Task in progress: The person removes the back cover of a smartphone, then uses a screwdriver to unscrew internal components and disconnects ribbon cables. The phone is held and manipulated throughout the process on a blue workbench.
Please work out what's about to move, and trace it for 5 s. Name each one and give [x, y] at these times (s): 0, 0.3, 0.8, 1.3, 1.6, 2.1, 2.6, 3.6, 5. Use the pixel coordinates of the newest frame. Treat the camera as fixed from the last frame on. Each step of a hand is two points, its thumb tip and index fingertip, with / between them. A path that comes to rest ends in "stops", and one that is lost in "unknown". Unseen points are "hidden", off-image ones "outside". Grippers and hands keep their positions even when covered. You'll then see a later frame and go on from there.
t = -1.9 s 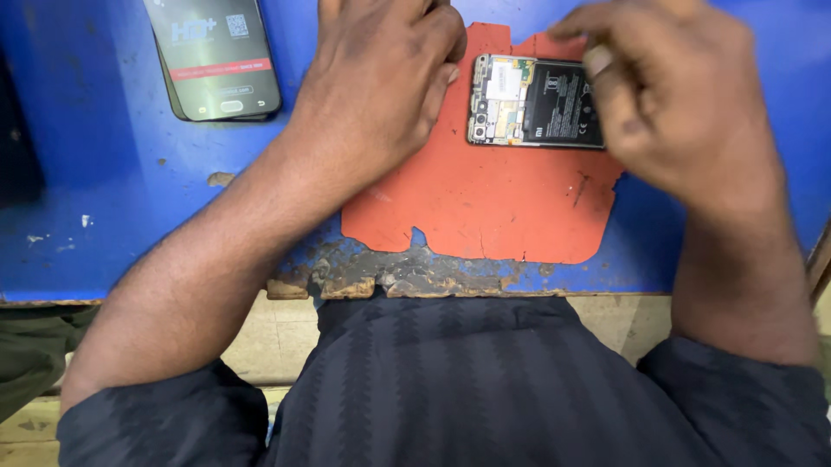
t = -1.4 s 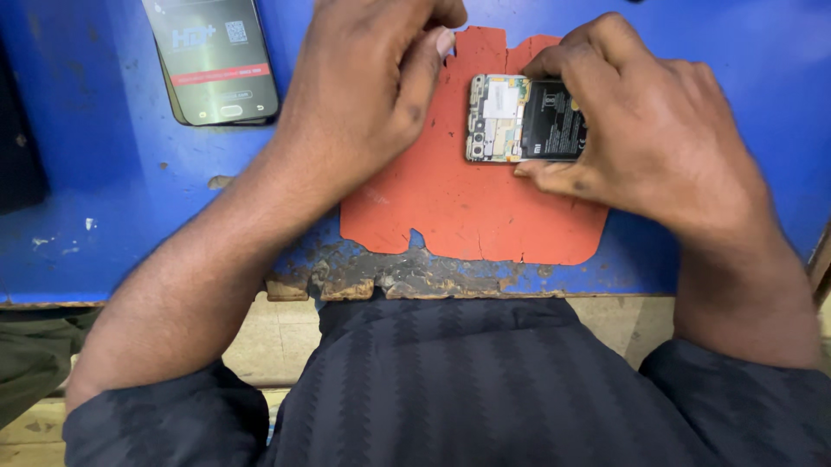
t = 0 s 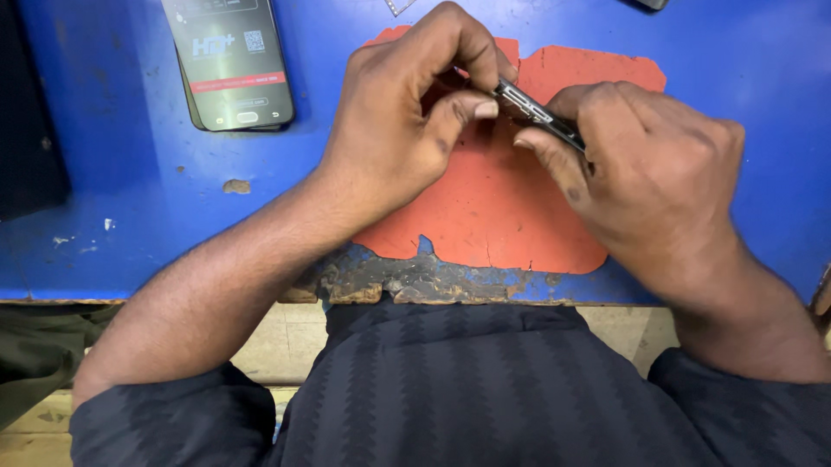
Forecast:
opened smartphone: [532, 114] [538, 114] [518, 116] [495, 136] [489, 135] [481, 140] [482, 135] [499, 107] [505, 108]
small yellow screwdriver: hidden [613, 131] [596, 111] [648, 124] [620, 164] [672, 43] [628, 49] [572, 140] [586, 134]
black and silver motherboard cover bracket: hidden hidden [525, 24] [524, 69] [520, 66] [572, 1] [550, 6] outside outside
left hand: [475, 93]/[470, 81] [480, 96]/[473, 85] [518, 107]/[528, 25] [498, 117]/[538, 36] [498, 114]/[529, 37] [497, 110]/[529, 48] [494, 107]/[525, 48] [478, 54]/[522, 20] [498, 66]/[534, 8]
right hand: [517, 135]/[569, 122] [533, 142]/[580, 110] [535, 123]/[561, 90] [566, 107]/[571, 62] [561, 102]/[575, 77] [617, 16]/outside [603, 23]/[597, 2] [523, 101]/[531, 90] [539, 104]/[558, 97]

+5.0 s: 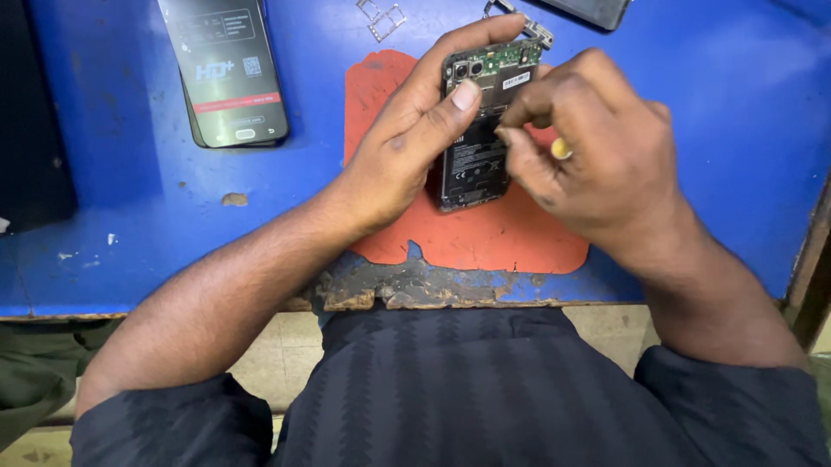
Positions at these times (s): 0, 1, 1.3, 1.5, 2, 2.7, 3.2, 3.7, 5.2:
small yellow screwdriver: [561, 149] [569, 177] hidden hidden hidden hidden [655, 132] hidden [595, 116]
left hand: [472, 90]/[506, 35] [478, 140]/[497, 38] [475, 135]/[491, 38] [475, 133]/[491, 47] [477, 137]/[493, 57] [471, 133]/[489, 47] [466, 129]/[483, 45] [470, 130]/[482, 40] [475, 114]/[490, 37]
right hand: [517, 122]/[532, 115] [519, 143]/[513, 123] [520, 146]/[507, 127] [516, 150]/[500, 131] [522, 145]/[506, 132] [514, 139]/[492, 112] [521, 152]/[487, 98] [522, 130]/[505, 96] [565, 98]/[567, 90]

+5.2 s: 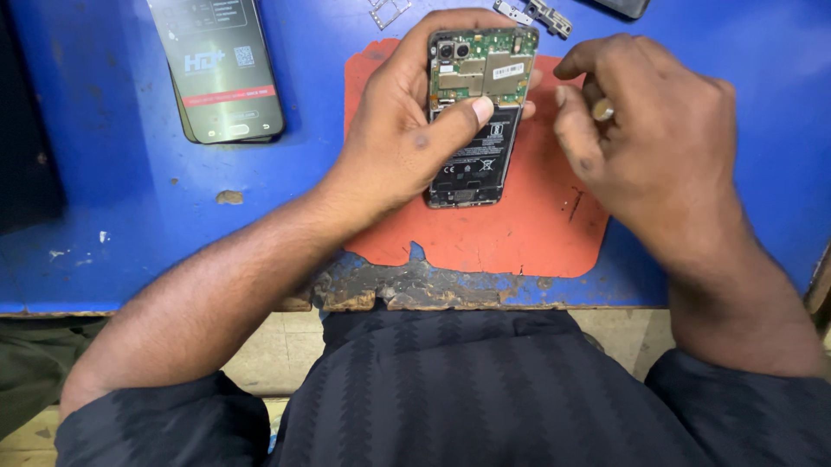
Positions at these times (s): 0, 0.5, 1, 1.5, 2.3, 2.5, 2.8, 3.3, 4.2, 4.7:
opened smartphone: [476, 119] [484, 121] [501, 71] [473, 107] [486, 120] [487, 122] [487, 119] [485, 116] stops
small yellow screwdriver: [602, 110] [568, 120] hidden hidden hidden hidden hidden hidden hidden hidden
left hand: [480, 107]/[497, 28] [479, 135]/[502, 34] [493, 112]/outside [491, 89]/[467, 52] [524, 114]/[492, 77] [525, 114]/[495, 81] [527, 114]/[492, 77] [527, 105]/[491, 72] [526, 99]/[489, 68] [528, 95]/[495, 68]
right hand: [572, 92]/[575, 84] [534, 135]/[557, 98] [492, 173]/[525, 76] [522, 159]/[514, 117] [527, 134]/[541, 146] [531, 136]/[543, 139] [530, 135]/[543, 142] [530, 130]/[544, 137] [532, 127]/[540, 134] [537, 127]/[543, 134]

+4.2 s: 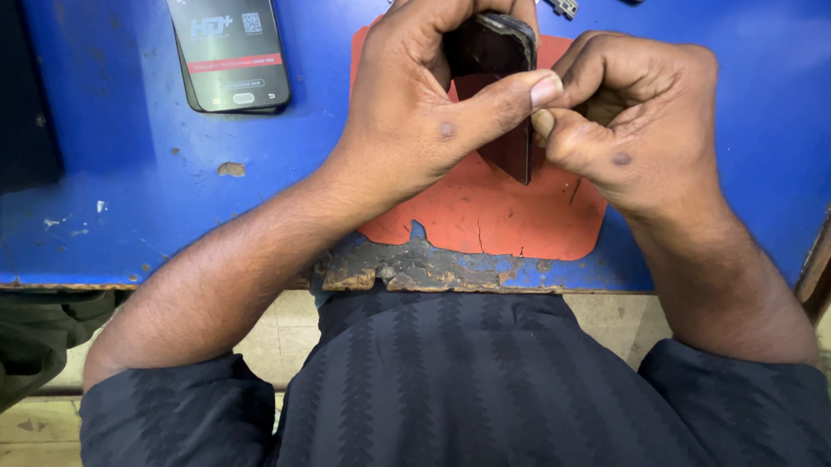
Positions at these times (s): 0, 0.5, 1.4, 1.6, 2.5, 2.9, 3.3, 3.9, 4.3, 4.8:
opened smartphone: [500, 93] [501, 91] [499, 90] [499, 89] [499, 89] [498, 89] [497, 89] [494, 89] [492, 80] [508, 63]
left hand: [550, 78]/[510, 42] [551, 74]/[516, 42] [547, 74]/[521, 35] [550, 74]/[523, 34] [548, 74]/[521, 34] [548, 72]/[521, 37] [548, 74]/[520, 32] [545, 70]/[506, 29] [533, 58]/[505, 15] [476, 11]/[441, 38]
right hand: [550, 109]/[558, 117] [554, 109]/[561, 117] [553, 107]/[561, 111] [555, 106]/[562, 113] [555, 106]/[562, 113] [553, 106]/[562, 113] [550, 106]/[561, 113] [543, 109]/[560, 116] [537, 122]/[542, 97] [543, 96]/[541, 73]

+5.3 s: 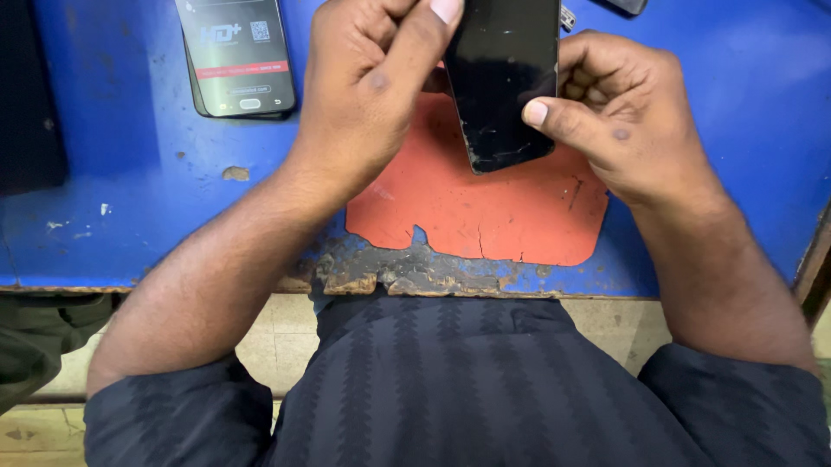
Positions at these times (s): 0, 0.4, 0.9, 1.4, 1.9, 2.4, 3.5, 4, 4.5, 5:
opened smartphone: [504, 67] [499, 74] [459, 96] [456, 98] [461, 103] [467, 101] [496, 124] [495, 121] [501, 115] [501, 115]
small yellow screwdriver: hidden hidden hidden [576, 124] [568, 105] [562, 101] hidden hidden hidden hidden
left hand: outside/[443, 64] outside/[452, 43] [476, 61]/[507, 29] outside/[511, 36] [404, 1]/[511, 32] outside/[512, 47] [472, 102]/[539, 37] [470, 94]/[540, 35] [478, 99]/[537, 25] [480, 102]/[540, 28]
right hand: [532, 108]/[532, 87] [532, 116]/[529, 91] [484, 168]/[494, 135] [560, 136]/[572, 108] [562, 121]/[578, 91] [557, 98]/[582, 84] [533, 111]/[550, 97] [531, 106]/[550, 92] [531, 110]/[545, 96] [526, 105]/[547, 94]

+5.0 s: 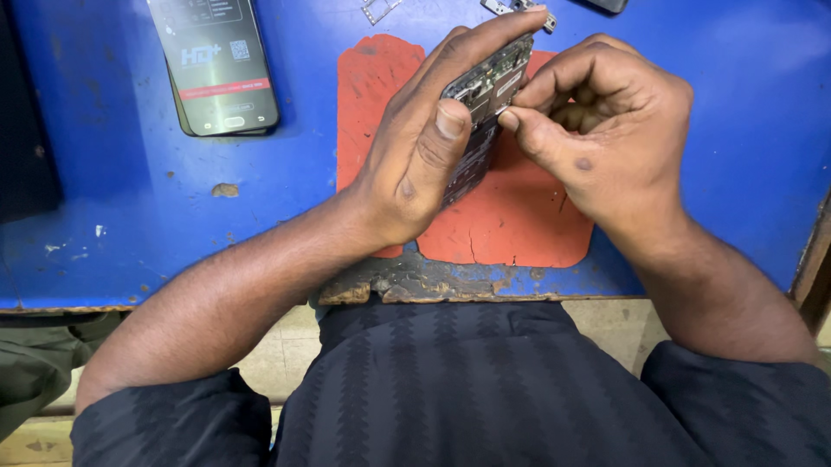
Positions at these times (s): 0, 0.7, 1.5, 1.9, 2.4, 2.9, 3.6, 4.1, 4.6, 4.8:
opened smartphone: [478, 122] [468, 118] [468, 120] [478, 135] [474, 144] [477, 146] [475, 142] [480, 161] [483, 167] [484, 169]
left hand: [451, 112]/[517, 31] [412, 59]/[507, 33] [409, 36]/[507, 27] [435, 51]/[526, 32] [445, 86]/[531, 32] [457, 87]/[539, 39] [482, 118]/[523, 37] [485, 143]/[535, 53] [490, 140]/[538, 61] [484, 139]/[537, 64]
right hand: [510, 107]/[531, 96] [517, 104]/[538, 88] [508, 120]/[524, 107] [482, 128]/[482, 105] [487, 130]/[498, 121] [491, 133]/[507, 124] [543, 94]/[559, 79] [514, 100]/[523, 91] [509, 102]/[522, 93] [494, 98]/[527, 90]

